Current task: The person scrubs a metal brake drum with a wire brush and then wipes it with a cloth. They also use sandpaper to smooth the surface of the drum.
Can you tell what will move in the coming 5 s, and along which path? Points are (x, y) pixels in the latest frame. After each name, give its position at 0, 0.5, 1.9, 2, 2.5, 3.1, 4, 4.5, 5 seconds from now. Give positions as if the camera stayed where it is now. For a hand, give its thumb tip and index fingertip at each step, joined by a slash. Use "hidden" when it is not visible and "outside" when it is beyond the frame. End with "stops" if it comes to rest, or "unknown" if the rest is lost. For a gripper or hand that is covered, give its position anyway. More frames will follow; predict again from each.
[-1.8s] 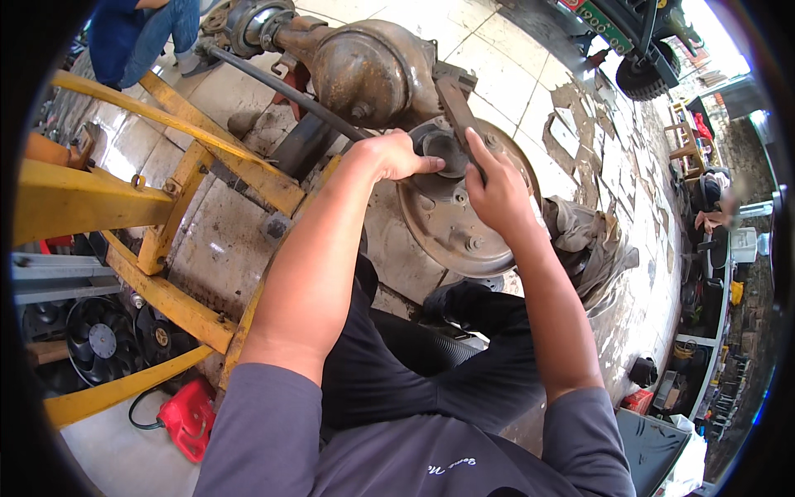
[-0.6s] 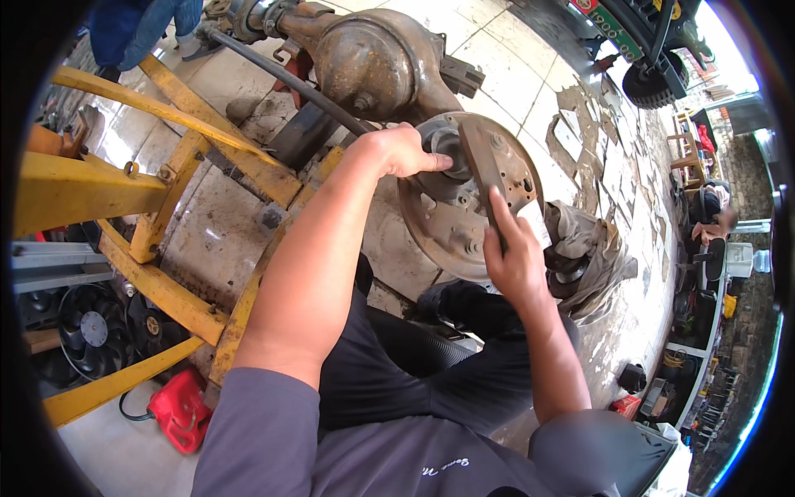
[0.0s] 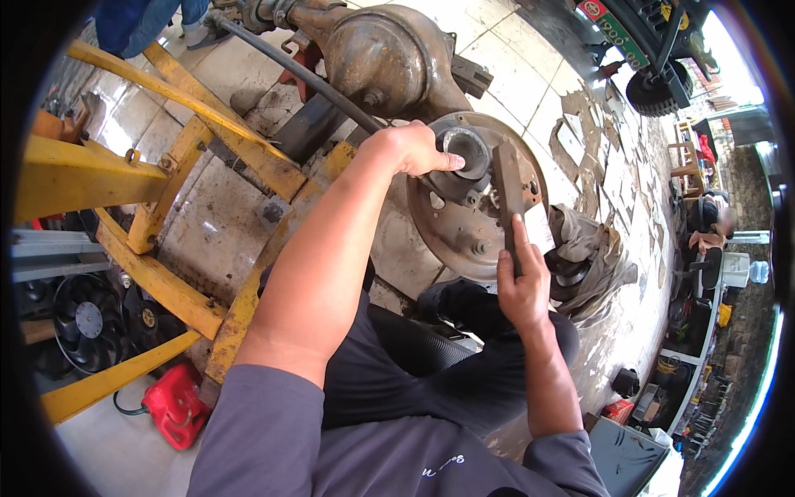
wooden wire brush: (509, 195) (494, 189) (465, 104) (474, 126) (465, 117) (456, 101) (470, 110) (474, 103) (490, 106)
small metal bearing hub: (461, 157) (459, 159) (450, 148) (450, 152) (445, 145) (440, 145) (451, 146) (449, 146) (463, 149)
left hand: (467, 164)/(415, 154) (456, 167)/(419, 144) (438, 184)/(428, 164) (437, 183)/(429, 161) (436, 177)/(424, 156) (434, 176)/(418, 152) (434, 178)/(422, 142) stops
right hand: (508, 249)/(520, 208) (491, 243)/(500, 199) (475, 157)/(480, 119) (483, 180)/(491, 138) (481, 171)/(487, 135) (472, 156)/(478, 117) (476, 156)/(480, 122) (481, 158)/(486, 124) (488, 148)/(497, 119)

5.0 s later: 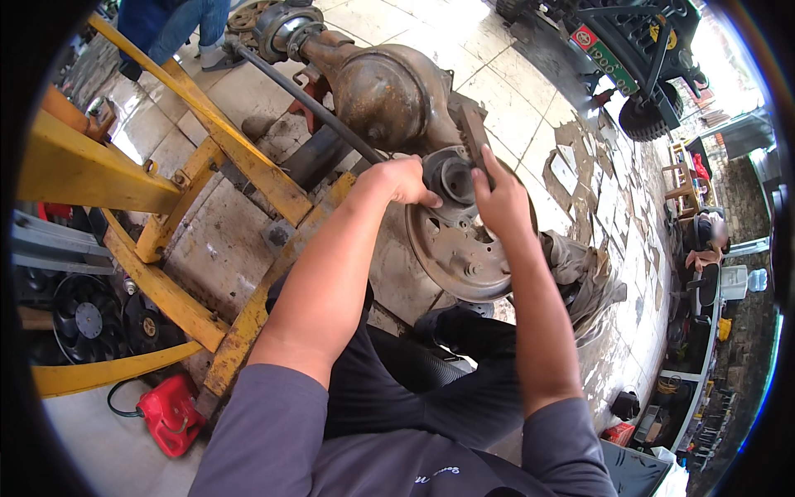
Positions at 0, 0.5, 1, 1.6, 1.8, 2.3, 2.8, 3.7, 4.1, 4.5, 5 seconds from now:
wooden wire brush: (476, 139) (492, 158) (500, 169) (539, 208) (546, 201) (520, 210) (480, 227) (477, 164) (501, 240) (484, 191) (483, 187)
small metal bearing hub: (452, 180) (452, 182) (451, 184) (439, 185) (435, 185) (427, 184) (430, 190) stops
left hand: (429, 204)/(416, 176) (426, 205)/(422, 180) (421, 207)/(419, 184) (443, 171)/(417, 153) (432, 174)/(410, 168) (431, 189)/(379, 156) (430, 194)/(387, 163) (431, 190)/(387, 161) (435, 192)/(388, 162) (432, 192)/(387, 161) (428, 190)/(386, 156)
right hand: (474, 178)/(482, 151) (494, 190)/(504, 165) (491, 219)/(505, 187) (533, 243)/(542, 222) (537, 238)/(548, 214) (514, 252)/(521, 222) (470, 270)/(487, 236) (462, 212)/(478, 178) (490, 288)/(504, 257) (490, 220)/(492, 200) (489, 221)/(490, 198)

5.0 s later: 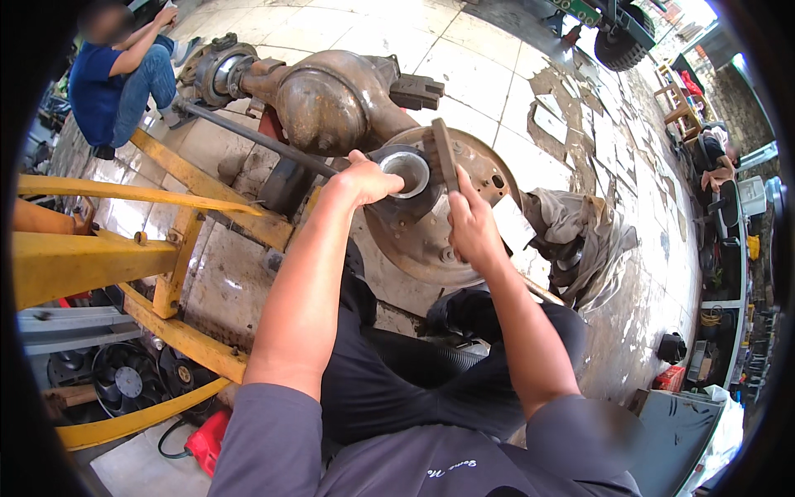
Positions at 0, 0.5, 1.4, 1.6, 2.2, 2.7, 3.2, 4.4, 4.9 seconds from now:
wooden wire brush: (447, 165) (458, 192) (485, 237) (488, 236) (441, 173) (457, 207) (449, 206) (426, 143) (412, 120)
left hand: (396, 183)/(350, 160) (397, 186)/(351, 164) (395, 161)/(374, 155) (394, 173)/(367, 179) (396, 187)/(368, 183) (398, 185)/(369, 185) (400, 183)/(369, 188) (392, 174)/(371, 185) (391, 170)/(377, 178)
right hand: (459, 199)/(460, 173) (461, 233)/(469, 202) (490, 287)/(497, 254) (490, 286)/(498, 252) (434, 215)/(447, 176) (460, 251)/(474, 210) (446, 255)/(462, 211) (435, 189)/(441, 153) (418, 164)/(422, 130)

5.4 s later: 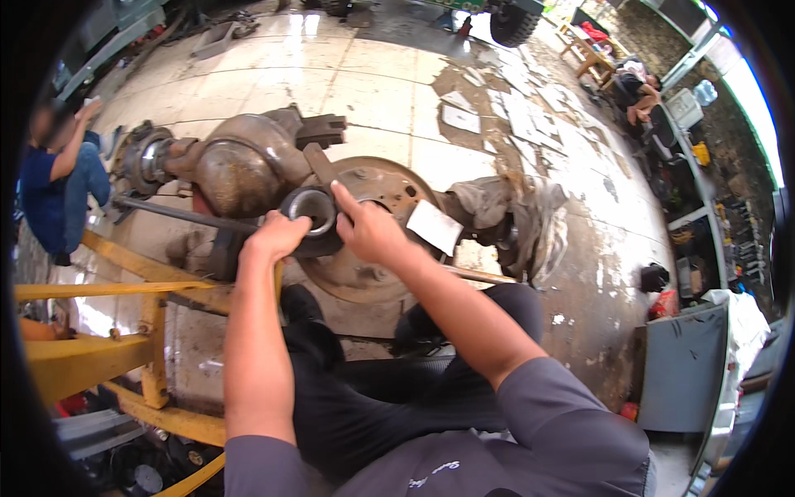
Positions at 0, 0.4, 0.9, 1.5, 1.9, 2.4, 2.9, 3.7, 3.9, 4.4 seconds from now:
wooden wire brush: (325, 174) (357, 229) (374, 133) (422, 145) (447, 144) (426, 152) (388, 174) (224, 162) (211, 168) (221, 170)
small metal bearing hub: (311, 216) (313, 218) (311, 217) (297, 164) (308, 186) (210, 209) (216, 209) (219, 209) (223, 205) (220, 202)
left hand: (306, 219)/(285, 230) (303, 220)/(282, 233) (300, 218)/(278, 219) (304, 181)/(277, 148) (302, 203)/(292, 162) (197, 204)/(187, 212) (185, 207)/(193, 220) (197, 206)/(186, 218) (210, 201)/(190, 208) (217, 199)/(190, 198)
right hand: (341, 220)/(339, 183) (370, 269)/(369, 225) (386, 167)/(392, 135) (419, 186)/(423, 149) (441, 186)/(443, 151) (436, 194)/(437, 158) (413, 211)/(413, 170) (269, 187)/(247, 157) (256, 168)/(232, 150) (337, 161)/(323, 127)

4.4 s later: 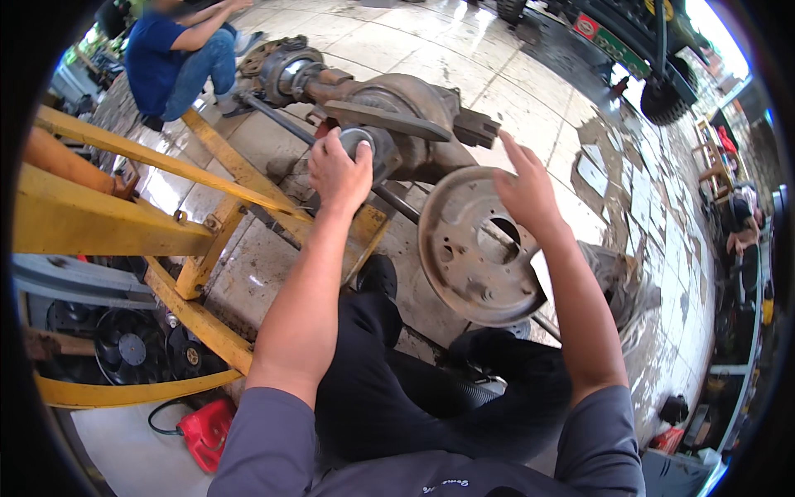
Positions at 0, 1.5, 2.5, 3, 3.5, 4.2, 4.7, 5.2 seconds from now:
round rusty brake drum plate: (484, 246) (509, 234) (588, 226) (576, 167) (525, 158) (537, 170) (549, 164) (537, 136)
sandpaper piece, red with white back: (542, 273) (617, 288) (636, 293) (629, 294) (594, 359) (542, 390) hidden hidden
dirty grey cloth: (617, 286) (617, 286) (617, 286) (617, 286) (617, 286) (617, 286) (613, 294) (573, 156)
left hand: (365, 144)/(334, 129) (443, 196)/(452, 201) (568, 226)/(573, 216) (580, 128)/(563, 108) (499, 94)/(482, 97) (514, 108)/(494, 115) (523, 112)/(509, 123) (545, 149)/(525, 129)
right hand: (501, 172)/(501, 133) (616, 280)/(609, 275) (627, 284)/(621, 276) (626, 286)/(619, 278) (599, 356)/(596, 351) (551, 393)/(548, 386) (637, 310)/(643, 309) (609, 143)/(634, 122)

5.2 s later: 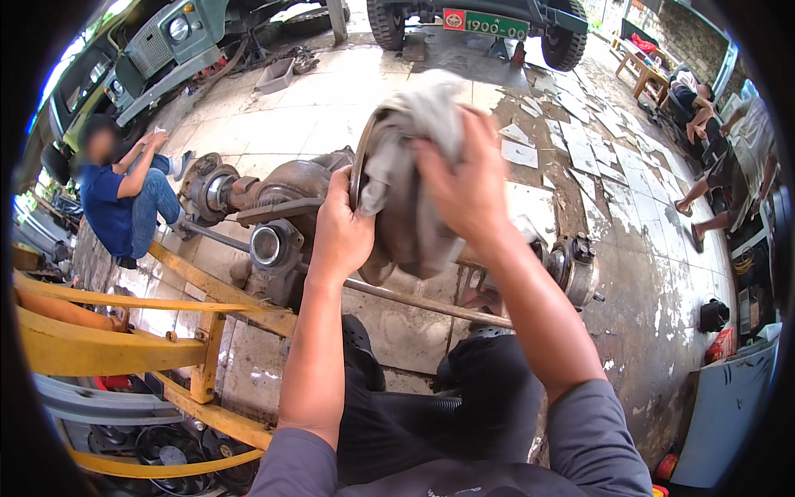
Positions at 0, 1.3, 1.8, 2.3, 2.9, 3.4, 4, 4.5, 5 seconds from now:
round rusty brake drum plate: (368, 174) (356, 195) (357, 194) (360, 193) (369, 189) (376, 184) (361, 189) stops
dirty grey cloth: (416, 168) (398, 177) (446, 153) (390, 148) (422, 193) (468, 139) (407, 168) (414, 178) (441, 169)
left hand: (378, 181)/(366, 170) (340, 198)/(335, 189) (334, 198)/(330, 190) (345, 197)/(339, 182) (337, 202)/(333, 190) (345, 192)/(341, 181) (335, 193)/(332, 182) stops
right hand: (423, 143)/(443, 105) (395, 126)/(380, 109) (494, 108)/(483, 99) (354, 115)/(358, 103) (429, 167)/(418, 171) (526, 67)/(516, 80) (412, 138)/(397, 117) (422, 158)/(425, 156) (468, 132)/(460, 135)

